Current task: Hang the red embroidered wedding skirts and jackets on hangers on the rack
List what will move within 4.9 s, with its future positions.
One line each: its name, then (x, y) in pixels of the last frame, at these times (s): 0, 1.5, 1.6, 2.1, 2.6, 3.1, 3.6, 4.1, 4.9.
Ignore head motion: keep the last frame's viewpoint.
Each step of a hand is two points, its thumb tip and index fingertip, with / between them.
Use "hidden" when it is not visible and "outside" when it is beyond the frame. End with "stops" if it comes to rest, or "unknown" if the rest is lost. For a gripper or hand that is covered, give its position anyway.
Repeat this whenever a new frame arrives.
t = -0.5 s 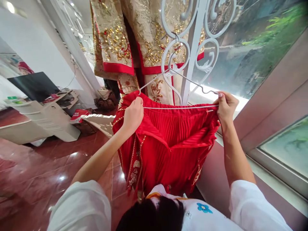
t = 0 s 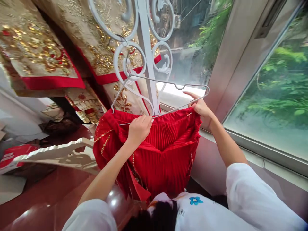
red pleated embroidered skirt: (154, 153) (155, 145) (152, 149) (152, 154) (136, 157) (151, 154) (152, 145) (148, 149) (150, 147)
white wire hanger: (144, 99) (142, 98) (139, 98) (139, 98) (134, 99) (138, 100) (142, 99) (138, 97) (138, 97)
left hand: (151, 120)/(150, 121) (152, 119)/(151, 116) (138, 122)/(133, 114) (94, 126)/(94, 139) (8, 57)/(47, 100) (149, 119)/(146, 117) (154, 118)/(153, 123) (133, 141)/(122, 137) (141, 124)/(140, 126)
right hand: (184, 104)/(182, 95) (188, 114)/(186, 119) (187, 109)/(189, 113) (135, 80)/(136, 79) (136, 80)/(139, 85) (160, 80)/(159, 74) (180, 59)/(179, 75) (179, 115)/(185, 102) (155, 126)/(161, 128)

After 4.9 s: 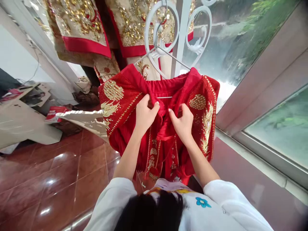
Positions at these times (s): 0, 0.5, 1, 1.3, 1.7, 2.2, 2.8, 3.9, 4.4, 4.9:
red pleated embroidered skirt: (161, 128) (157, 131) (174, 127) (164, 130) (164, 122) (163, 123) (165, 120) (165, 120) (164, 119) (165, 122)
white wire hanger: (161, 74) (158, 74) (167, 75) (165, 71) stops
left hand: (157, 104)/(156, 106) (165, 100)/(164, 95) (179, 102)/(182, 100) (174, 100)/(177, 101) (155, 126)/(145, 119) (128, 131)/(130, 129) (164, 151)/(163, 149) (162, 151)/(162, 154) (161, 149)/(162, 154) (154, 142)/(153, 140)
right hand: (171, 109)/(176, 113) (216, 102)/(217, 112) unknown

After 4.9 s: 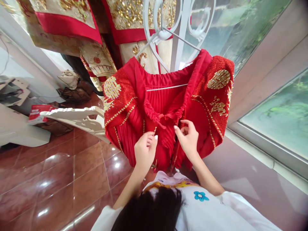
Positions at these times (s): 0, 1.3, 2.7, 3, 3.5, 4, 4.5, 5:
red pleated embroidered skirt: (166, 116) (166, 115) (167, 115) (167, 115) (165, 115) (166, 122) (167, 124) (166, 125)
left hand: (156, 136)/(155, 134) (163, 125)/(159, 131) (157, 159)/(157, 160) (120, 164)/(138, 164) (128, 136)/(138, 135) (134, 107)/(132, 115) (148, 101)/(143, 92) (160, 98)/(162, 98)
right hand: (175, 128)/(180, 124) (164, 135)/(165, 141) (164, 135)/(166, 141) (164, 135)/(168, 142) (165, 132)/(168, 140) (198, 112)/(195, 115) (194, 98)/(191, 100) (175, 93)/(176, 96)

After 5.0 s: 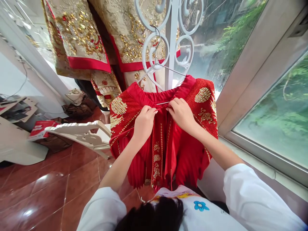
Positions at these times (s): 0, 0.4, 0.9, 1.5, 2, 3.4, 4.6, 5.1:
left hand: (156, 112)/(158, 112) (146, 95)/(142, 98) (134, 91)/(135, 94) (163, 95)/(162, 97) (161, 105)/(159, 106) (152, 99)/(150, 96) (155, 101)/(152, 103) (152, 98)/(149, 102)
right hand: (169, 107)/(170, 110) (178, 95)/(184, 103) (175, 105)/(175, 107) (166, 95)/(159, 94) (161, 99)/(158, 102) (181, 88)/(184, 87) (181, 101)/(180, 106) (180, 89)/(190, 97)

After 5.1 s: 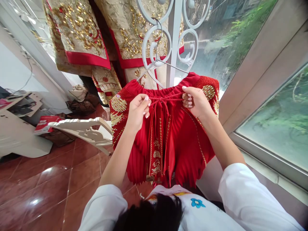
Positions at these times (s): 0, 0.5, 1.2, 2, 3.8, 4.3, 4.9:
red pleated embroidered skirt: (164, 133) (162, 132) (159, 131) (156, 133) (147, 124) stops
left hand: (151, 96)/(148, 101) (151, 95)/(148, 102) (121, 89)/(118, 86) (114, 107)/(92, 94) unknown
right hand: (181, 88)/(192, 96) (183, 88)/(199, 95) (201, 76)/(205, 88) (209, 95)/(202, 100) unknown

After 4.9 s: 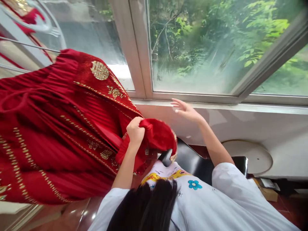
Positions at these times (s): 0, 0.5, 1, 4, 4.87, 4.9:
red embroidered jacket: (152, 140) (139, 136) (132, 128) outside outside outside
left hand: (140, 125)/(145, 122) (128, 134)/(123, 130) (89, 134)/(84, 140) unknown
right hand: (172, 114)/(169, 102) (134, 109)/(132, 112) (145, 100)/(142, 99) (61, 53)/(57, 50) unknown

